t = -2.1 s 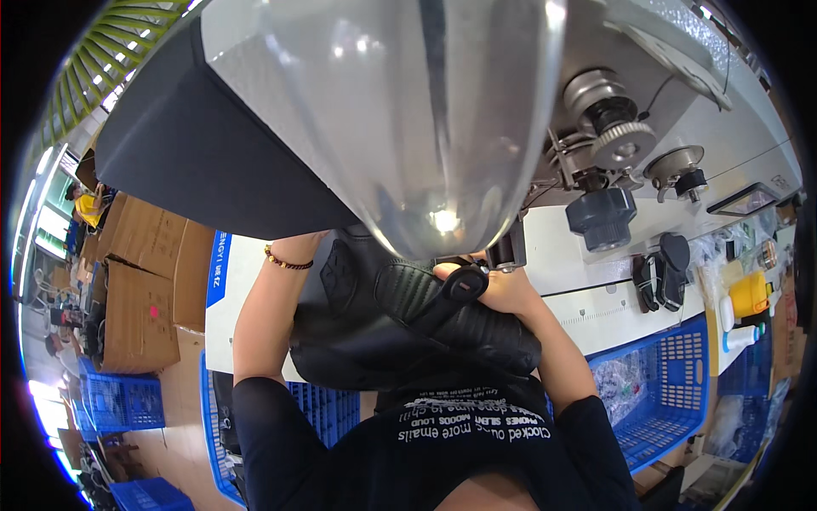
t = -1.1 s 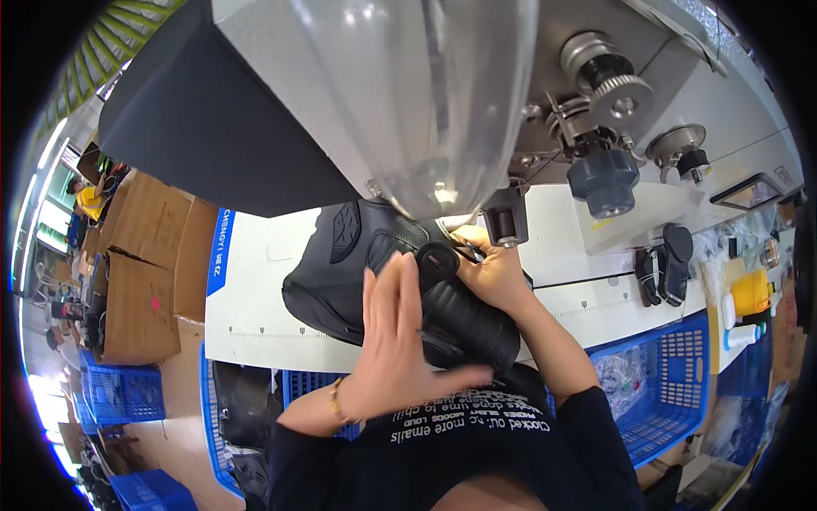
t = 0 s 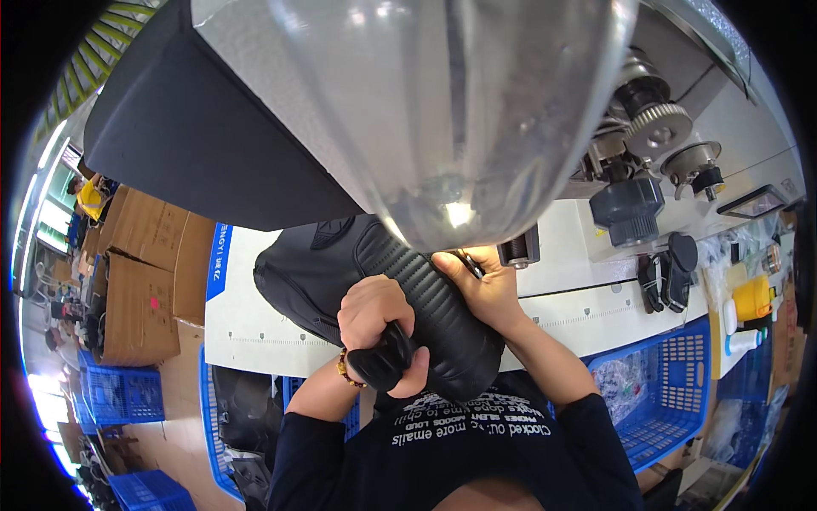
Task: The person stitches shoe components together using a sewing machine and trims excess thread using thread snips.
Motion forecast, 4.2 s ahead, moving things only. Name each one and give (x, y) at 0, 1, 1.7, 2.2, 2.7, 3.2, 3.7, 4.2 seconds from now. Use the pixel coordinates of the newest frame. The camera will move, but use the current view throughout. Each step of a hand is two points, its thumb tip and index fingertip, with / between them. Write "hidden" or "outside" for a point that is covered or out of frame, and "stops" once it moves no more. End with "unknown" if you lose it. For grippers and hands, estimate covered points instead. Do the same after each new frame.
black leather boot upper: (389, 287) (405, 300) (396, 296) (389, 293) (384, 296) (374, 289) (367, 285) (365, 282)
metal thread snips: (468, 263) (472, 281) (466, 278) (461, 275) (464, 280) (460, 272) (466, 280) (463, 269)
left hand: (418, 346)/(404, 327) (343, 288)/(336, 262) (308, 251)/(308, 224) (308, 213)/(309, 211) (291, 208)/(313, 202) (310, 166)/(333, 164) (319, 152)/(338, 156) (304, 152)/(316, 163)
right hand: (440, 266)/(447, 267) (447, 268)/(441, 265) (438, 253)/(442, 247) (424, 270)/(433, 293) (427, 264)/(450, 296) (423, 248)/(441, 274) (423, 268)/(432, 288) (423, 255)/(432, 277)

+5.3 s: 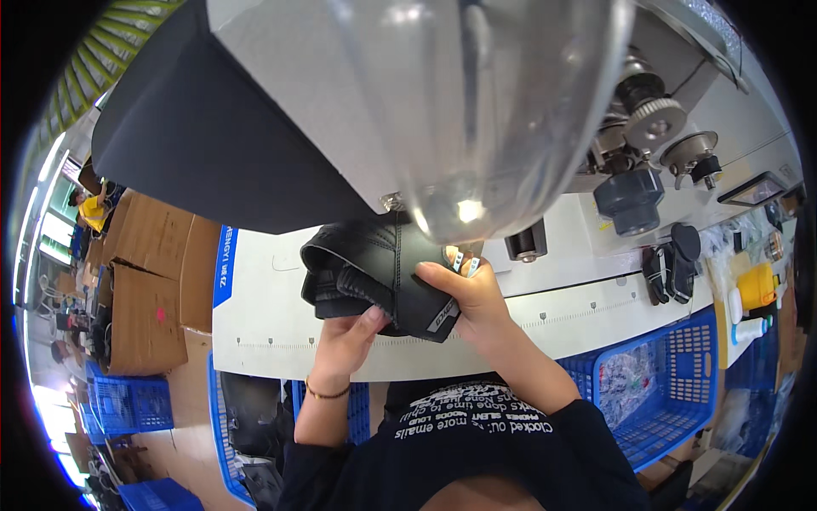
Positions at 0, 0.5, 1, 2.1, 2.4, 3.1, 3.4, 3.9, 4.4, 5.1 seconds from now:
black leather boot upper: (380, 275) (380, 269) (383, 264) (386, 289) (391, 300) (409, 264) (416, 259) (401, 251) (386, 242) (386, 237)
metal thread snips: (466, 261) (468, 256) (474, 262) (483, 275) hidden hidden hidden hidden hidden (502, 291)
left hand: (373, 308)/(369, 270) (340, 302)/(341, 253) (400, 267)/(405, 247) (405, 259)/(406, 246) (402, 256)/(404, 242) (424, 241)/(411, 211) (402, 232)/(402, 208) (392, 227)/(391, 205) (382, 221)/(382, 201) (373, 219)/(374, 198)
right hand: (424, 267)/(426, 260) (415, 285)/(419, 270) (430, 279)/(432, 282) (448, 267)/(444, 269) (452, 267)/(450, 269) (450, 265)/(443, 263) (438, 274)/(432, 270) (416, 259)/(400, 264) (413, 250)/(394, 260) (481, 281)/(475, 290)

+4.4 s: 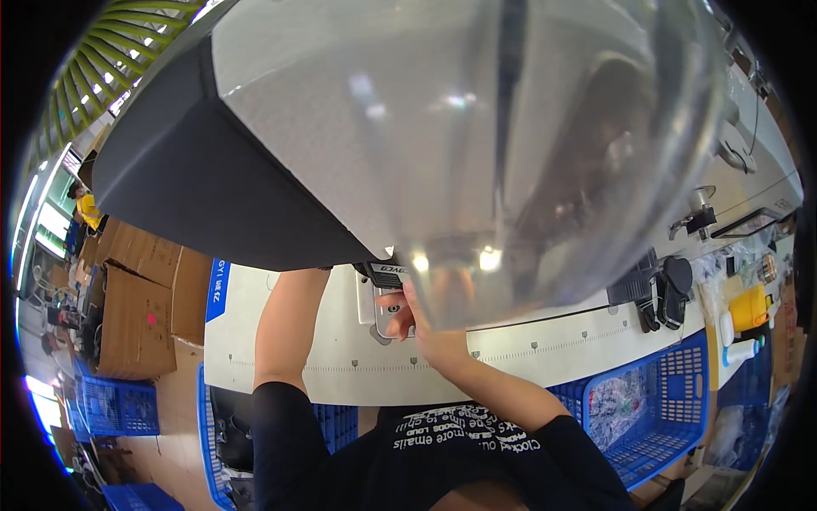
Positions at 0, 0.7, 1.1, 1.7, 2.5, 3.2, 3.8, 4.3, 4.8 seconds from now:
black leather boot upper: (383, 272) (383, 267) hidden hidden (359, 292) (364, 277) (345, 310) (342, 301) (342, 300)
right hand: (410, 282)/(390, 290) (474, 309)/(469, 319) (471, 315)/(467, 325) (471, 307)/(465, 317) (472, 307)/(466, 318) (470, 307)/(466, 318) (467, 308)/(463, 317) (471, 310)/(467, 319) (473, 308)/(468, 320)

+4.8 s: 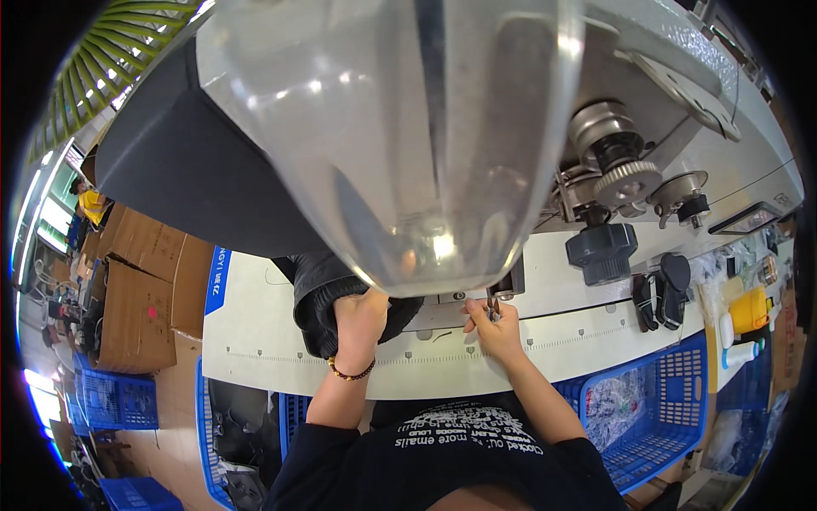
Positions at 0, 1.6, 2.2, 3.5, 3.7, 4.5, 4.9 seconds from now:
black leather boot upper: (338, 291) (339, 296) (348, 340) (362, 336) stops
metal thread snips: (494, 308) (397, 296) (443, 321) (491, 306) (490, 304) hidden hidden
right hand: (470, 303)/(465, 315) (363, 302)/(371, 296) (412, 322)/(413, 341) (462, 290)/(468, 289) (461, 291)/(470, 288) (476, 266)/(487, 269) (476, 275)/(487, 271)

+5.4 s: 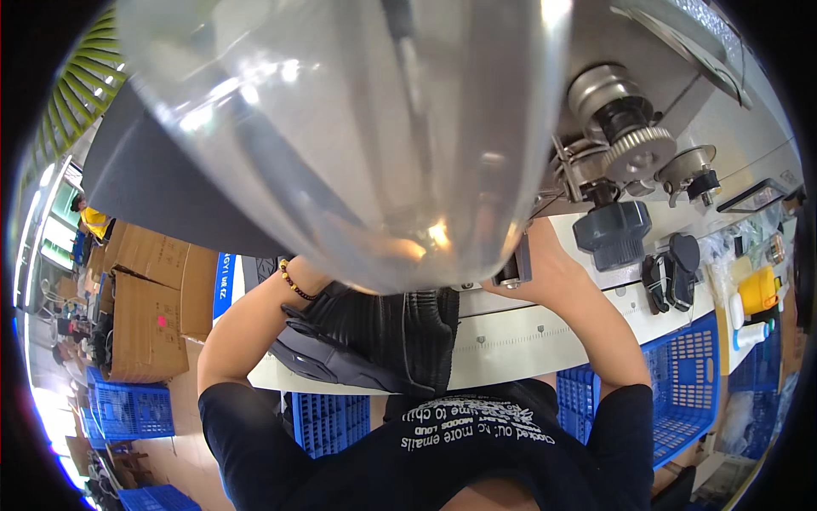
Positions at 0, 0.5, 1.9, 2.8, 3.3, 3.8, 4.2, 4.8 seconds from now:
black leather boot upper: (373, 333) (371, 326) (363, 325) (364, 320) (365, 315) (386, 329) (428, 345) (430, 336)
metal thread snips: hidden hidden (451, 304) (452, 284) (446, 290) (477, 279) (489, 256) (489, 264)
left hand: (396, 246)/(414, 241) (434, 258)/(449, 249) (426, 249)/(420, 253) (419, 226)/(426, 201) (428, 234)/(431, 204) (408, 277)/(413, 251) (382, 304)/(389, 289) (417, 270)/(431, 252)
right hand: (481, 250)/(468, 237) (491, 253)/(494, 245) (420, 303)/(426, 317) (424, 285)/(438, 309) (418, 291)/(432, 308) (450, 280)/(462, 297) (478, 269)/(481, 261) (466, 280)/(466, 287)

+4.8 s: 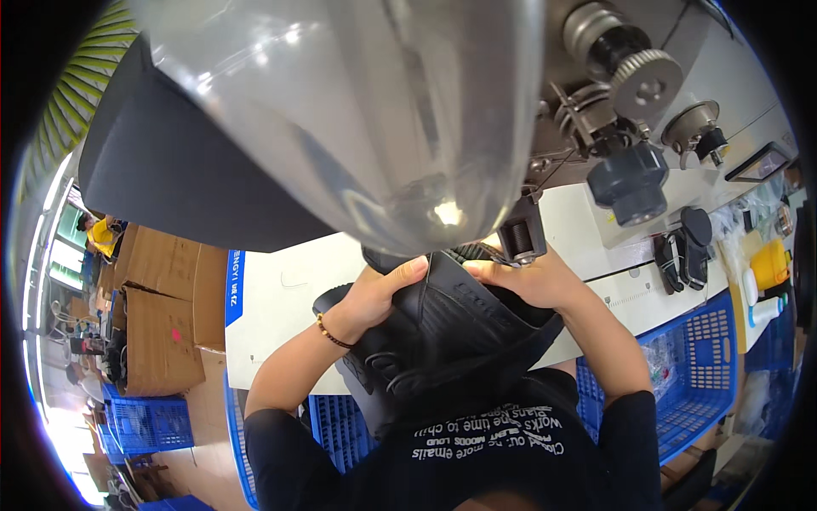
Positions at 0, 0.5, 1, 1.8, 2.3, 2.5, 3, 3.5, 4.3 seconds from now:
left hand: (423, 263)/(437, 245) (391, 249)/(444, 252) (439, 263)/(438, 245) (432, 265)/(440, 247) (440, 264)/(442, 243) (443, 270)/(445, 248) (449, 261)/(454, 252) (451, 258)/(457, 246) (442, 250)/(439, 225)
right hand: (474, 269)/(474, 277) (467, 262)/(473, 270) (476, 258)/(485, 270) (480, 247)/(478, 259) (465, 259)/(468, 271) (471, 253)/(466, 262) (479, 259)/(506, 257) (479, 250)/(500, 219) (492, 229)/(501, 225)

